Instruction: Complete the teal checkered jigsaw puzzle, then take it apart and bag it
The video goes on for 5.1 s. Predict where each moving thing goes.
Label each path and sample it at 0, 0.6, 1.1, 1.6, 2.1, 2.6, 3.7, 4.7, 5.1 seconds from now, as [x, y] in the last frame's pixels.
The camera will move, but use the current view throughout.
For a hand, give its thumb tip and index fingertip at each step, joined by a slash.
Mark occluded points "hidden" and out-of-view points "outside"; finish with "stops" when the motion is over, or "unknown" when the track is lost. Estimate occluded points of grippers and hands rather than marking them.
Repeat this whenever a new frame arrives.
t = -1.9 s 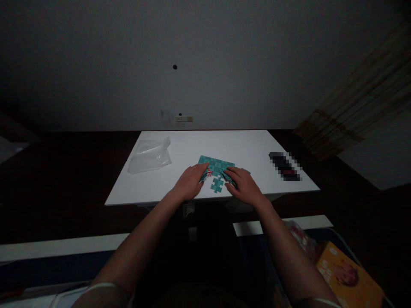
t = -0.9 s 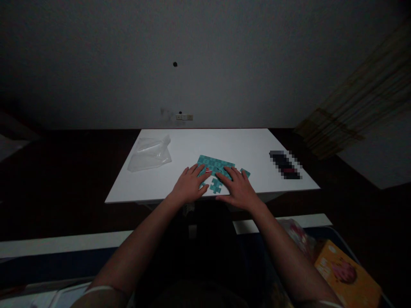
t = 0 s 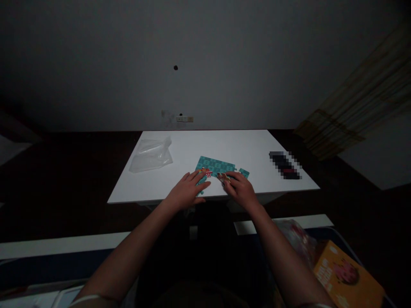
teal checkered jigsaw puzzle: [216, 167] [215, 168] [217, 168] [217, 168] [216, 170] [217, 173] [218, 177] [222, 181] [222, 180]
left hand: [202, 200]/[210, 184] [197, 187]/[204, 184] [198, 172]/[205, 168] [207, 181]/[211, 173] [207, 189]/[211, 179] [208, 198]/[210, 186] [202, 189]/[214, 184] [220, 196]/[221, 179] [220, 195]/[220, 179]
right hand: [226, 182]/[220, 178] [233, 173]/[230, 169] [235, 175]/[230, 169] [230, 174]/[231, 170] [223, 181]/[223, 171] [223, 193]/[222, 176] [228, 196]/[224, 182] [234, 192]/[225, 190] [234, 188]/[226, 186]

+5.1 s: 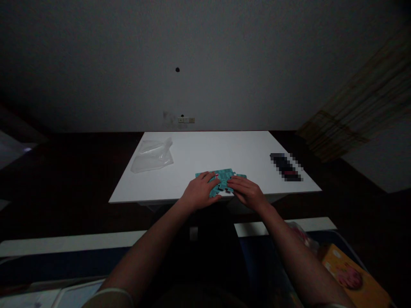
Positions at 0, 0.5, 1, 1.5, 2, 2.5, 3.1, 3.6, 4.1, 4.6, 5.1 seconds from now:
teal checkered jigsaw puzzle: [222, 181] [224, 180] [222, 180] [224, 181] [221, 181] [220, 180] [222, 180] [224, 183] [226, 183] [227, 179] [221, 166]
left hand: [220, 196]/[221, 180] [218, 194]/[220, 182] [220, 197]/[219, 181] [220, 199]/[220, 183] [219, 198]/[220, 182] [219, 198]/[219, 183] [216, 200]/[220, 185] [209, 199]/[220, 190] [211, 192]/[219, 186] [209, 185]/[219, 179] [211, 178]/[218, 173]
right hand: [234, 189]/[226, 187] [242, 177]/[237, 173] [237, 187]/[230, 179] [237, 195]/[232, 185] [240, 184]/[234, 180] [242, 176]/[238, 173] [237, 187]/[232, 178] [235, 196]/[231, 183] [236, 197]/[233, 188] [245, 195]/[236, 190] [245, 175]/[242, 170]

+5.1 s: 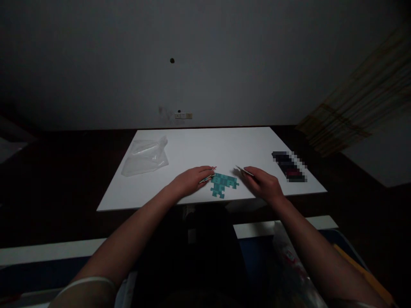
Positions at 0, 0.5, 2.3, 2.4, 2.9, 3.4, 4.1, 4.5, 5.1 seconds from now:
bunch of colorful puzzle pieces: [243, 171] [248, 157] [203, 157] stops
clear plastic bag: [146, 156] [146, 156] [146, 156] [146, 156] [146, 156] [146, 156] [146, 156] [145, 154] [144, 143]
left hand: [209, 181]/[216, 175] [209, 167]/[214, 161] [209, 157]/[205, 150] [209, 157]/[205, 150] [205, 155]/[202, 149] [201, 152]/[202, 149] [196, 150]/[192, 144] [164, 163]/[154, 149] [136, 152]/[135, 153]
right hand: [246, 177]/[242, 171] [249, 152]/[251, 151] unknown

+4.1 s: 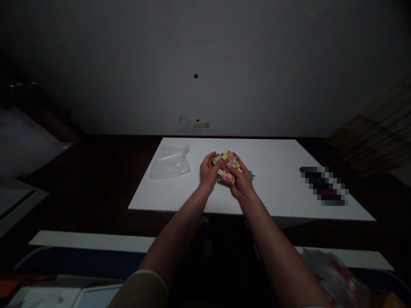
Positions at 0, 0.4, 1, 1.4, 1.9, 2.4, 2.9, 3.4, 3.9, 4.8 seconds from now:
bunch of colorful puzzle pieces: [226, 167] [228, 167] [226, 168] [226, 169] [222, 167] [218, 168] [218, 169] [218, 170] [219, 171] hidden
clear plastic bag: [171, 162] [171, 160] [173, 149] [172, 155] [205, 170] [198, 156] [201, 161] [203, 160] [198, 148] [200, 151]
left hand: [220, 160]/[216, 153] [187, 169]/[178, 155] [166, 157]/[164, 158] [169, 150]/[163, 154] [216, 165]/[213, 169] [207, 153]/[207, 154] [202, 155]/[205, 155] [204, 155]/[207, 158] [213, 165]/[216, 161] [206, 156]/[210, 154]
right hand: [227, 166]/[234, 154] [229, 166]/[235, 153] [227, 167]/[234, 154] [227, 167]/[232, 154] [226, 166]/[227, 152] [216, 169]/[223, 154] unknown

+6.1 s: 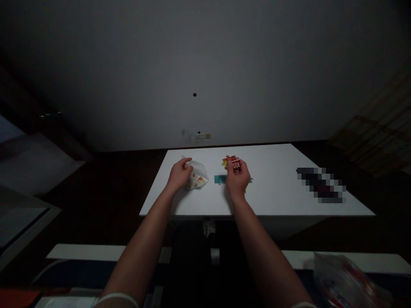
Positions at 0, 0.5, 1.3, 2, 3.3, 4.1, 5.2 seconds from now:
teal checkered jigsaw puzzle: [222, 180] [236, 180] [237, 192] [242, 193] [245, 199] [231, 182] hidden
clear plastic bag: [196, 175] [197, 173] [190, 173] [190, 173] [190, 173] [190, 173] [182, 168]
left hand: [191, 168]/[192, 159] [195, 172]/[192, 159] [230, 216]/[231, 204] [238, 213]/[240, 202] [241, 207]/[247, 202] [226, 180]/[230, 175] [179, 159]/[176, 149]
right hand: [224, 161]/[225, 158] [216, 183]/[215, 176] [238, 209]/[232, 194] [240, 214]/[234, 196] [250, 203]/[242, 194] [236, 178]/[230, 178] [180, 162]/[180, 165]

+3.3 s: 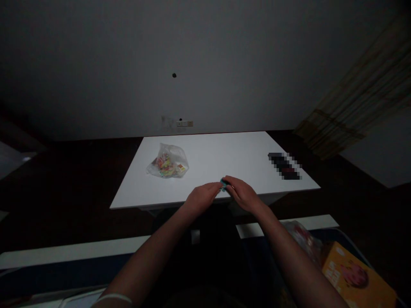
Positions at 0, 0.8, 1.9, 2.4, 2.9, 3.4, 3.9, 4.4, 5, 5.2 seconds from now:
teal checkered jigsaw puzzle: [223, 184] [209, 169] hidden hidden hidden hidden hidden hidden hidden hidden
clear plastic bag: [168, 162] [168, 162] [158, 157] [169, 157] [234, 149] [394, 303] outside outside stops
clear bag of yellow puzzle pieces: hidden hidden hidden hidden hidden [296, 294] [296, 294] [291, 293] [260, 217] [219, 173]
left hand: [219, 192]/[224, 186] [205, 167]/[209, 162] [154, 147]/[150, 136] [166, 130]/[163, 118] [188, 148]/[189, 138] [194, 184]/[195, 174] [193, 184]/[194, 177] [193, 185]/[194, 178] [218, 208]/[218, 183] [226, 189]/[224, 174]
right hand: [227, 187]/[220, 180] [214, 164]/[209, 165] [156, 150]/[155, 153] [171, 149]/[174, 148] [238, 139]/[238, 146] outside outside [310, 307]/[307, 304] [282, 217]/[283, 219] [235, 167]/[236, 166]

